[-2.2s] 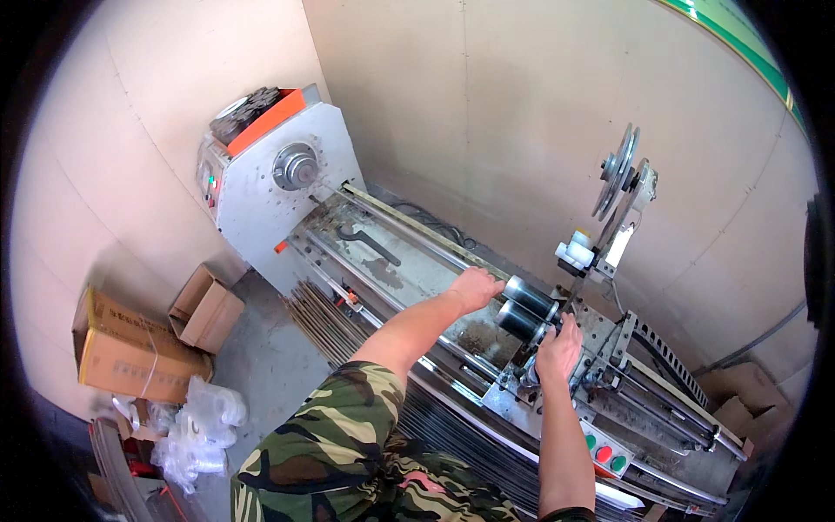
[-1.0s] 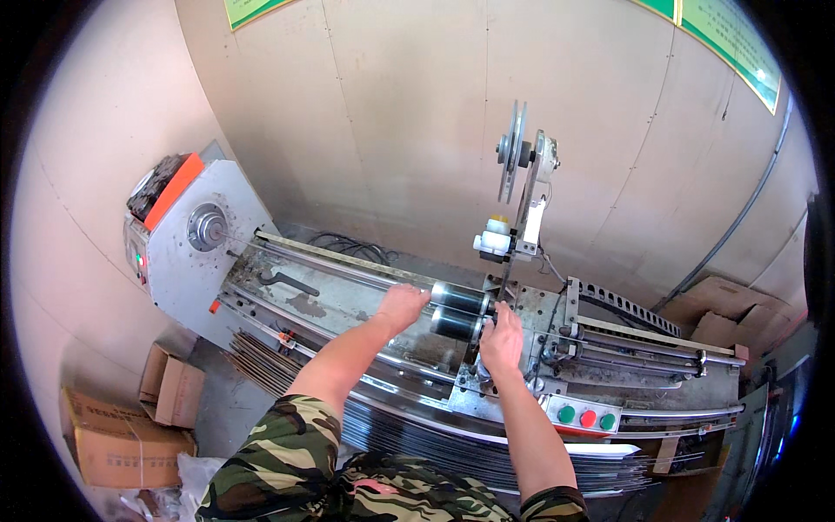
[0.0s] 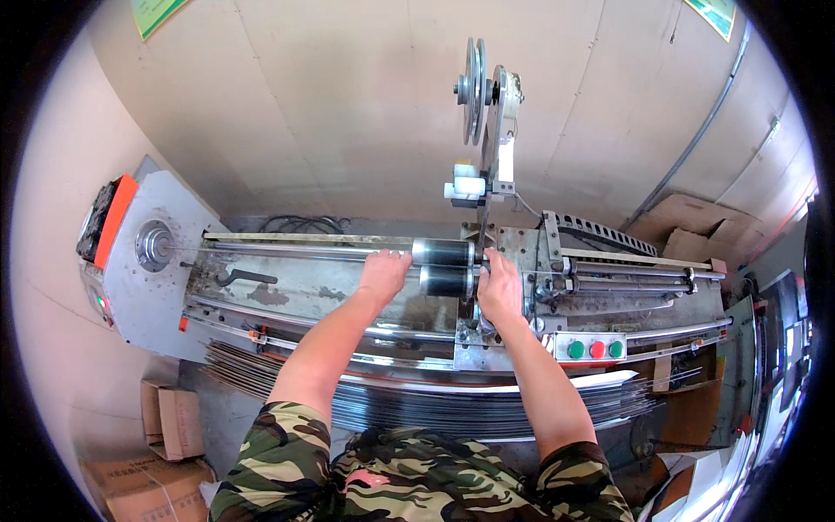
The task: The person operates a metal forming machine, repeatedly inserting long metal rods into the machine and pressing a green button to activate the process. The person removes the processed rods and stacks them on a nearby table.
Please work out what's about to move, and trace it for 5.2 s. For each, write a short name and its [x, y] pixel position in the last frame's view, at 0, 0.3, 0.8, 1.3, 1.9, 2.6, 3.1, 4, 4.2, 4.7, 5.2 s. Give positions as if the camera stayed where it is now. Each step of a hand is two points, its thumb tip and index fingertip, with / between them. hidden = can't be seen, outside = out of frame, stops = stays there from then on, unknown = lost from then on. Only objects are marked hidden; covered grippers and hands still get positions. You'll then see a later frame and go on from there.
long thin metal rod: [357, 262] [356, 260] [355, 257] [354, 252] [348, 253] [341, 252] [326, 243] [278, 239] [260, 237] [244, 238] [266, 313]
left hand: [399, 267]/[401, 264] [399, 265]/[401, 261] [399, 262]/[402, 257] [395, 259]/[399, 253] [390, 260]/[392, 256] [385, 257]/[388, 253] [372, 250]/[380, 241] [241, 241]/[251, 232] [224, 240]/[234, 231] [199, 237]/[207, 232] [216, 302]/[218, 294]
right hand: [485, 271]/[488, 252] [486, 268]/[489, 249] [485, 267]/[489, 247] [482, 265]/[484, 245] [476, 267]/[479, 247] [469, 266]/[472, 247] [475, 254]/[480, 242] [318, 260]/[323, 239] [297, 257]/[303, 237] [254, 251]/[264, 242] [328, 334]/[334, 328]

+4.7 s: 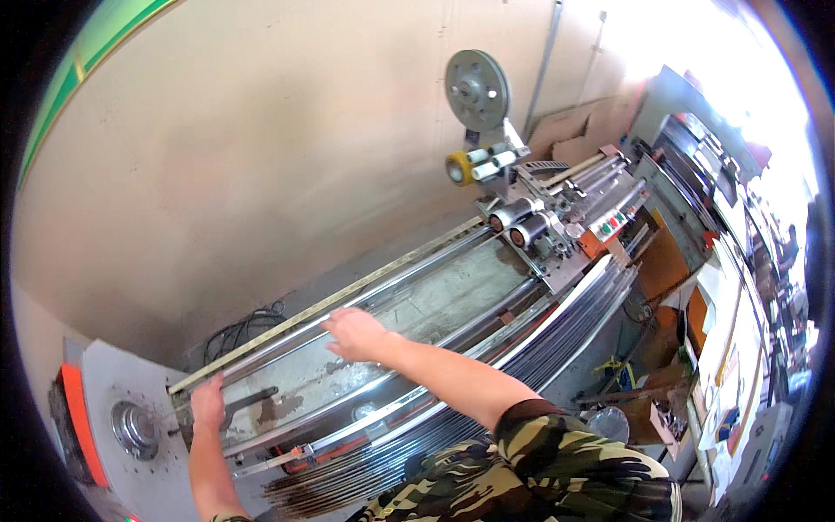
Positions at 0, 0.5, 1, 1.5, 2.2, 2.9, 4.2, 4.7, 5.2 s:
long thin metal rod: [287, 350] [409, 385] [478, 411] hidden hidden hidden hidden hidden hidden
long thin metal rod: hidden hidden hidden hidden [582, 279] [590, 252] [526, 220] [518, 224] [520, 229]
left hand: [216, 391]/[221, 379] [322, 436]/[318, 424] [441, 442]/[436, 433] [460, 409]/[453, 407] [492, 307]/[473, 303] [506, 218]/[507, 225] [533, 220]/[524, 224] [520, 230]/[515, 234] [506, 242]/[498, 245]
right hand: [329, 345]/[331, 329] [491, 340]/[489, 333] [543, 370]/[544, 365] [539, 346]/[537, 333] [570, 300]/[573, 295] [559, 268]/[565, 262] [546, 208]/[548, 209] [541, 210]/[541, 208] [575, 235]/[578, 208]

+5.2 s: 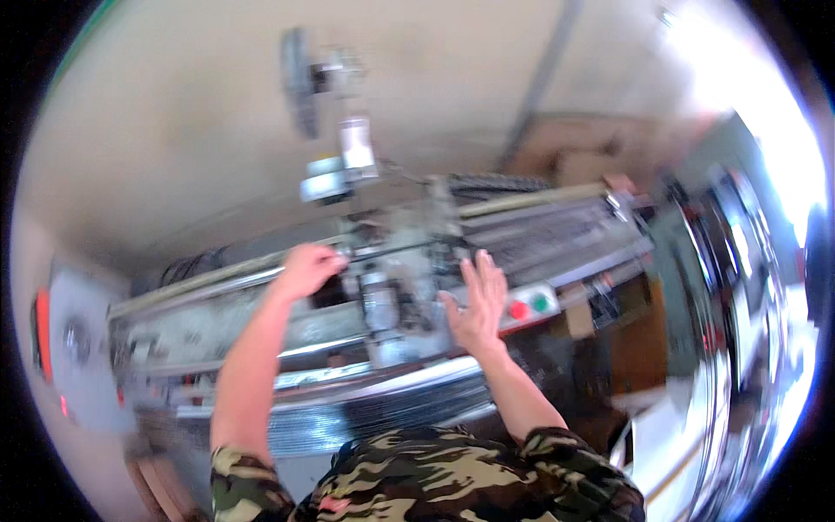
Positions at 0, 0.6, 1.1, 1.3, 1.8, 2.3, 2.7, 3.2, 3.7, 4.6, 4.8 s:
long thin metal rod: [378, 253] [375, 252] [375, 250] [369, 253] [356, 268] [385, 261] [424, 242] [451, 227] [435, 231] [428, 234] [428, 234]
left hand: [341, 266]/[337, 264] [331, 269]/[332, 253] [343, 264]/[336, 248] [338, 268]/[331, 252] [344, 309]/[331, 273] [339, 286]/[334, 269] [339, 286]/[336, 264] [353, 275]/[346, 257] [283, 301]/[271, 272] [269, 283]/[269, 282] [270, 282]/[270, 280]
right hand: [448, 295]/[468, 260] [520, 304]/[541, 285] [419, 248]/[425, 223] [408, 252]/[414, 246] [402, 262]/[412, 252] [466, 342]/[462, 320] [506, 347]/[499, 329] [514, 300]/[508, 268] [510, 246]/[515, 207] [513, 245]/[518, 207] unknown

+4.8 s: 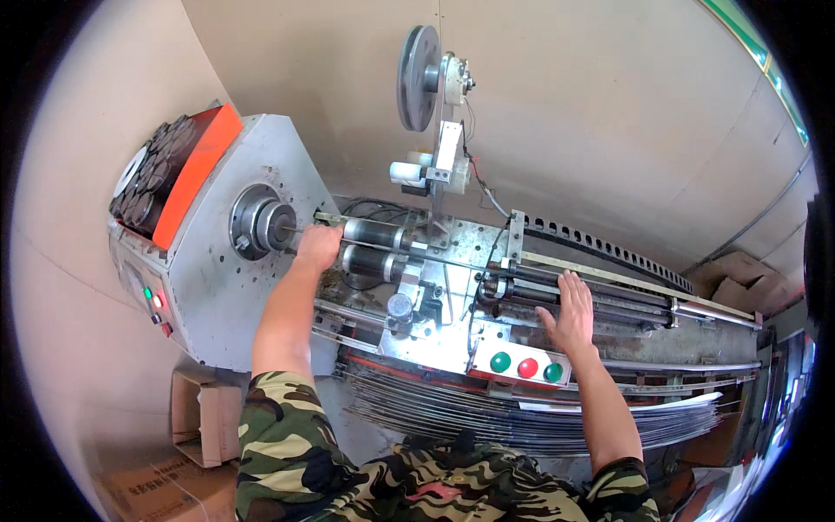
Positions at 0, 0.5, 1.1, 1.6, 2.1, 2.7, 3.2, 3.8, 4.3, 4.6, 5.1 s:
long thin metal rod: [480, 268] [478, 268] [470, 265] [466, 264] [453, 261] [443, 259] [446, 259] [445, 258] [439, 258] [432, 255] [424, 254]
left hand: [334, 238]/[335, 238] [339, 239]/[340, 238] [340, 242]/[344, 237] [341, 240]/[347, 236] [339, 240]/[347, 235] [334, 238]/[347, 231] [338, 238]/[349, 233] [345, 240]/[349, 237] [352, 241]/[353, 241] [352, 243]/[356, 239] [357, 243]/[359, 241]

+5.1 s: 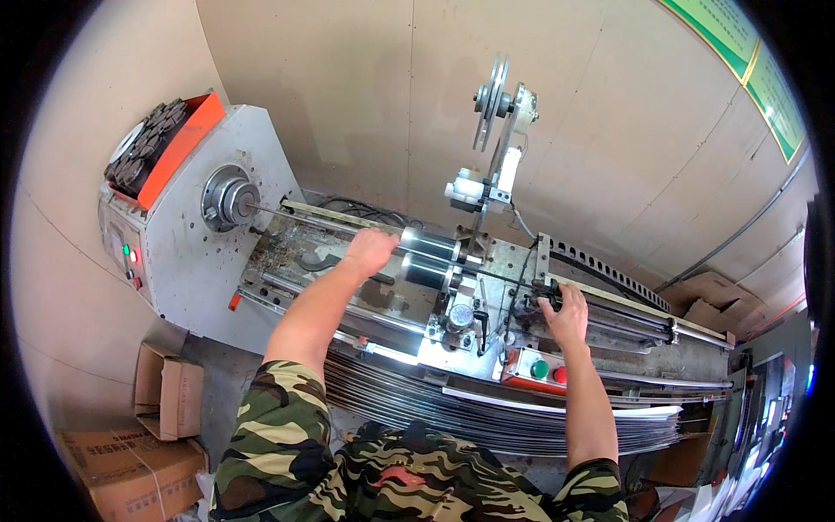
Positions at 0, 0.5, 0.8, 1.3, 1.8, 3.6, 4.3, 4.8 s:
long thin metal rod: [461, 266] [449, 263] [453, 265] [436, 259] [427, 257] [416, 254] [400, 249] [388, 244]
left hand: [386, 248]/[387, 246] [388, 248]/[389, 246] [390, 250]/[391, 247] [368, 242]/[372, 238] [335, 231]/[344, 227] [397, 251]/[403, 247] [408, 252]/[410, 250] [401, 252]/[404, 250]
right hand: [542, 302]/[562, 286] [544, 303]/[564, 286] [543, 303]/[562, 281] [503, 287]/[520, 269] [464, 273]/[476, 258] [470, 274]/[479, 257] [481, 272]/[489, 256] [474, 273]/[481, 255]

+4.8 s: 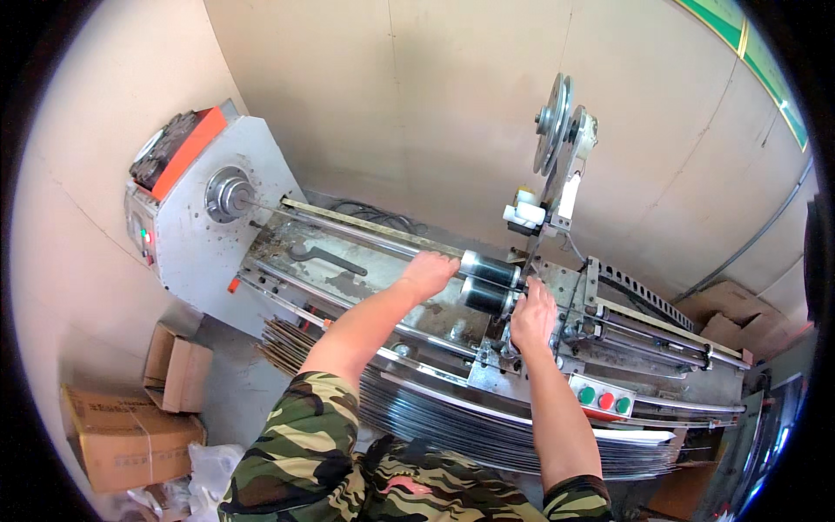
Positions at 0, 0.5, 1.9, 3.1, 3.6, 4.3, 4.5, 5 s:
long thin metal rod: [431, 262] [425, 266] [426, 267] [416, 262] stops

